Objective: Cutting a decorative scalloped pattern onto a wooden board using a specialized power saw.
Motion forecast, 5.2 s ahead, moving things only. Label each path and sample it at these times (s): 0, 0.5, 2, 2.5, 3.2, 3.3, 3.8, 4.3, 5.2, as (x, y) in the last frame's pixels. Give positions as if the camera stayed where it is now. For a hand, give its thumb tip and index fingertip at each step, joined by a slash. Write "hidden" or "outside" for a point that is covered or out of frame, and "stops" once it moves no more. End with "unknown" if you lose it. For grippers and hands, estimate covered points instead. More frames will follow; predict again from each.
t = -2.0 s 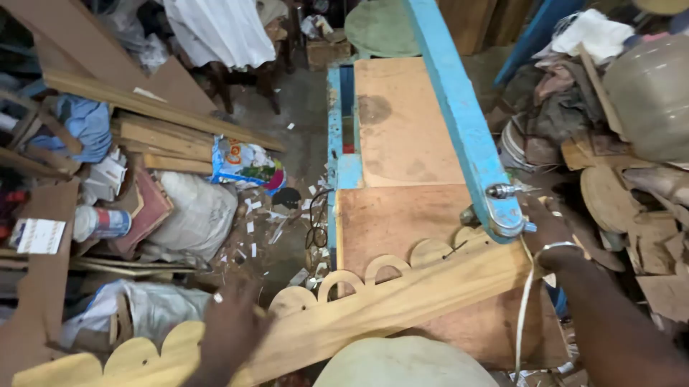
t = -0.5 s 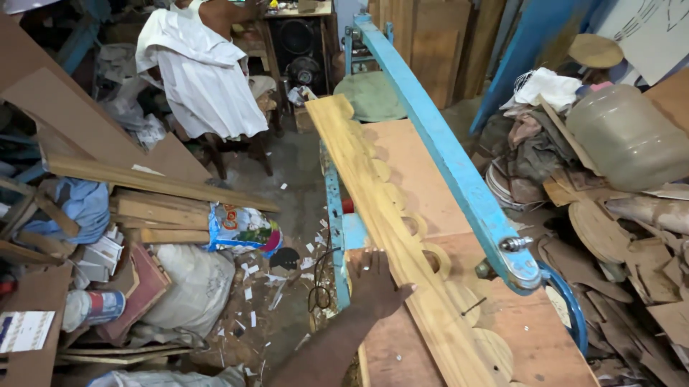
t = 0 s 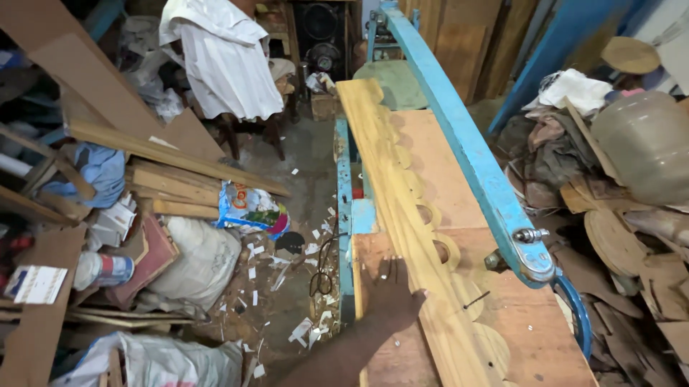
long scalloped wooden board: (420, 258) (419, 252) (388, 202) stops
steel wrench with string: hidden (561, 380) (558, 304) (558, 304) (558, 304) (558, 304) (558, 304) (550, 313) (538, 328)
left hand: (425, 292)/(398, 259) (418, 269)/(399, 243) (537, 242)/(569, 237) (540, 254)/(568, 239) (538, 260)/(564, 241) (534, 260)/(561, 243) (540, 257)/(568, 239) (557, 273)/(576, 244) (531, 239)/(516, 227)

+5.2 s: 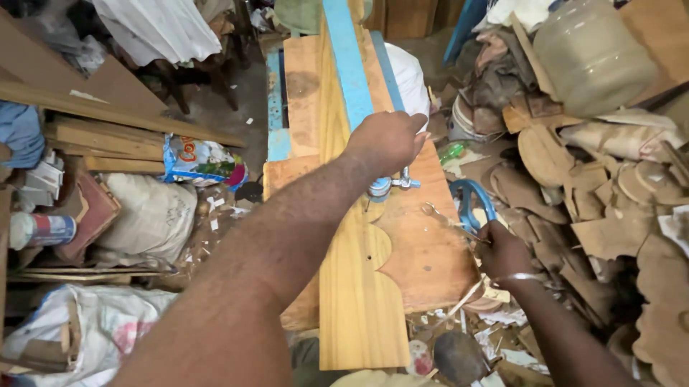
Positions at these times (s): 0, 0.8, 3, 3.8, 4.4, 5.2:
long scalloped wooden board: (336, 145) (336, 145) (336, 145) (353, 169) (415, 124) (449, 113)
steel wrench with string: (452, 226) (428, 206) hidden hidden hidden hidden
left hand: (424, 138)/(415, 129) (422, 139)/(411, 132) (284, 169)/(277, 183) (351, 243)/(329, 215) (360, 249)/(326, 206) (357, 246)/(332, 194)
right hand: (480, 242)/(485, 239) (448, 212)/(447, 204) (489, 359)/(486, 334) (397, 364)/(406, 300) (353, 342)/(342, 302) (403, 158)/(405, 133)

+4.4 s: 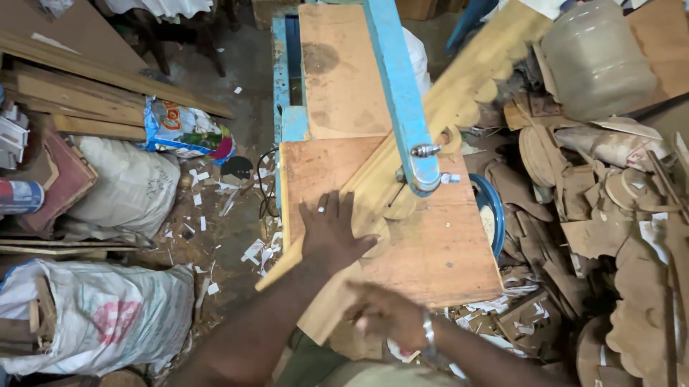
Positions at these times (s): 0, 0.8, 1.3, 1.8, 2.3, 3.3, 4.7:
long scalloped wooden board: (431, 120) (440, 99) (422, 89) (422, 91) (438, 88) (462, 128) (467, 159)
left hand: (374, 238)/(343, 192) (373, 235)/(349, 181) (374, 227)/(349, 175) (376, 222)/(351, 173) (374, 205)/(356, 175) (366, 194)/(356, 165) (366, 184)/(366, 156)
right hand: (361, 327)/(350, 288) (416, 152)/(420, 128) (403, 148)/(404, 124) (402, 145)/(403, 122) (396, 137)/(397, 118) (466, 143)/(443, 140) (446, 179)/(446, 176)

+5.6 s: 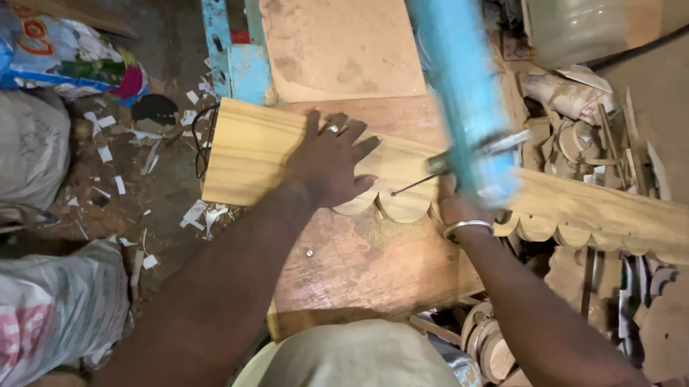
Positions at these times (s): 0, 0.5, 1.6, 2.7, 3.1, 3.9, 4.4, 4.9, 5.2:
long scalloped wooden board: (517, 199) (511, 201) (433, 173) (427, 171) (428, 173) (429, 175) (422, 177) (418, 170) (416, 178)
left hand: (373, 181)/(375, 136) (370, 162)/(359, 124) (376, 159)/(366, 118) (378, 154)/(366, 115) (378, 155)/(367, 114) (378, 153)/(369, 112) (378, 153)/(370, 112) (379, 157)/(370, 113) (380, 159)/(371, 115)
right hand: (447, 172)/(462, 164) (443, 189)/(458, 168) (445, 186)/(459, 168) (444, 184)/(465, 172) (443, 185)/(468, 177) (439, 188)/(452, 184) (441, 191)/(462, 177) (438, 198)/(461, 183) (434, 206)/(455, 187)

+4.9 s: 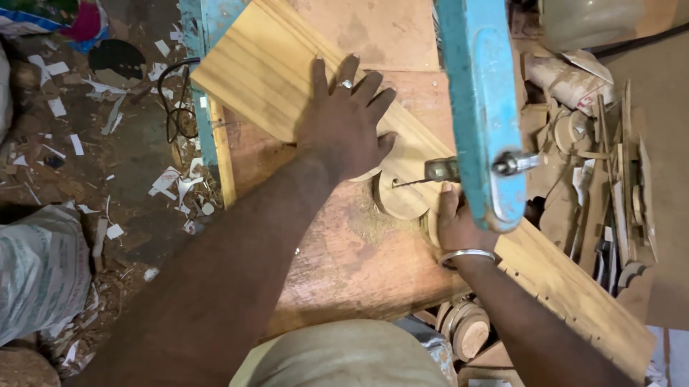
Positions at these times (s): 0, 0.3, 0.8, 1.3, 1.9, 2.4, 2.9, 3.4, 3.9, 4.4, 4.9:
long scalloped wooden board: (431, 156) (428, 164) (430, 180) (427, 177) (423, 182) (427, 183) (424, 198) (426, 188) (433, 207) (426, 220) (426, 224)
left hand: (392, 137)/(386, 85) (393, 139)/(387, 87) (391, 137)/(390, 87) (391, 133)/(392, 87) (393, 137)/(398, 91) (395, 134)/(402, 92) (399, 135)/(407, 96) (405, 130)/(413, 95) (416, 137)/(431, 102) (421, 145)/(437, 114) (425, 147)/(427, 115)
right hand: (447, 188)/(472, 174) (442, 196)/(466, 177) (435, 202)/(459, 182) (434, 201)/(460, 179) (430, 210)/(455, 188) (426, 212)/(453, 187) (422, 219)/(451, 195) (420, 223)/(448, 197) (424, 227)/(453, 206) (426, 232)/(456, 212) (424, 240)/(442, 230)

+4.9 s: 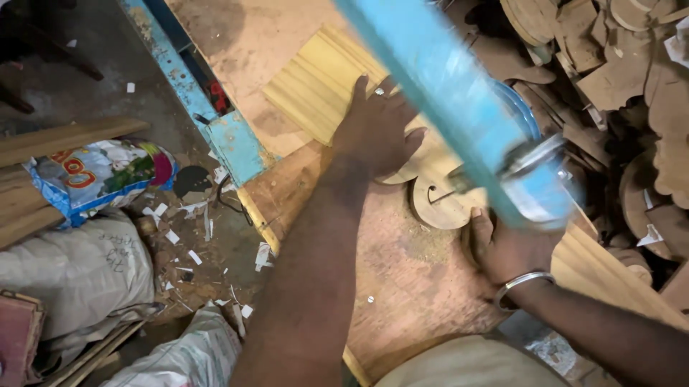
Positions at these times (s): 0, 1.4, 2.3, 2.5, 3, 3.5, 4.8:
long scalloped wooden board: (468, 199) (472, 208) (477, 210) (479, 206) (480, 207) (502, 206) (482, 224)
left hand: (422, 133)/(408, 103) (428, 133)/(417, 111) (416, 121)/(397, 94) (416, 121)/(395, 91) (414, 121)/(399, 86) (425, 127)/(406, 88) (438, 117)/(423, 79)
right hand: (477, 214)/(491, 192) (474, 221)/(495, 190) (476, 250)/(484, 205) (479, 251)/(486, 200) (479, 250)/(489, 215) (486, 245)/(489, 204) (474, 250)/(487, 208)

